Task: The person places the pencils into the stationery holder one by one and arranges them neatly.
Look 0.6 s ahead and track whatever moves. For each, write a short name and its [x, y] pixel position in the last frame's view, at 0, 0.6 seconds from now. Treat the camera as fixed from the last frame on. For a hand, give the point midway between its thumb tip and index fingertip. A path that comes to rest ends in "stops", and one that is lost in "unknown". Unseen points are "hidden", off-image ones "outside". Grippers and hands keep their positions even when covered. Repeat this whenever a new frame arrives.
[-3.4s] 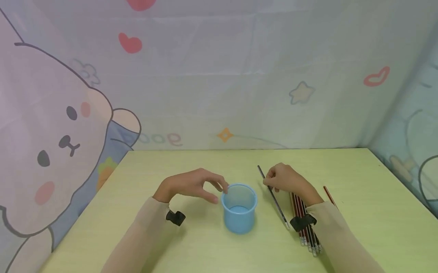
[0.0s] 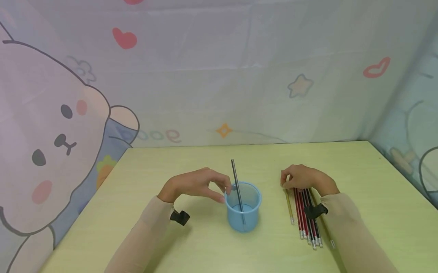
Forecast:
yellow pencil: [288, 200] [279, 208]
right hand: [276, 183] [265, 189]

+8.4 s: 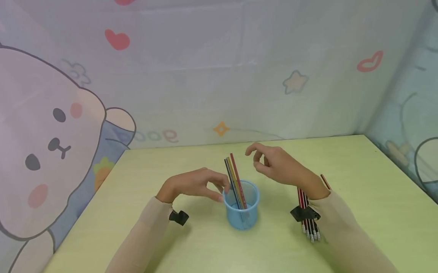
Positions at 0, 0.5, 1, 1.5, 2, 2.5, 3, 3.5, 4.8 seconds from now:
red striped pencil: hidden [301, 205] [301, 205] [301, 205] [293, 205] [278, 205] [274, 191] [271, 170] [247, 180]
right hand: [248, 159] [264, 162] [277, 171] [286, 179] [280, 185] [262, 187] [259, 173] [262, 153] [241, 166]

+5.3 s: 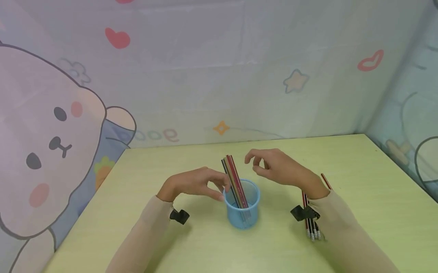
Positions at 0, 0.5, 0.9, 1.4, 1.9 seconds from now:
red striped pencil: [305, 209] [305, 209] [305, 209] [305, 209] [295, 206]
right hand: [248, 165] [271, 161] [287, 168] [292, 181] [277, 183]

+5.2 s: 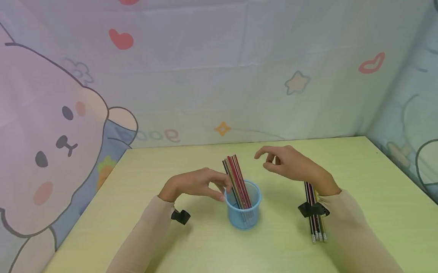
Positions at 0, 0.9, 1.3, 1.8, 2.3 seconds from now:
red striped pencil: hidden [313, 210] [311, 211] [303, 211] [305, 212]
right hand: [256, 161] [298, 181] [296, 186] [286, 186] [283, 186]

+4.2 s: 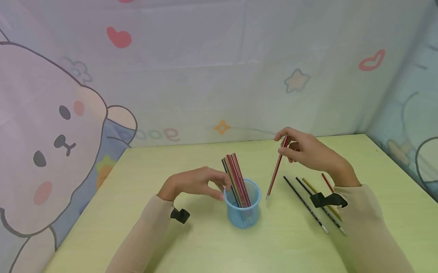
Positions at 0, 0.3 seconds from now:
red striped pencil: [276, 168] [276, 144]
right hand: [272, 146] [283, 125]

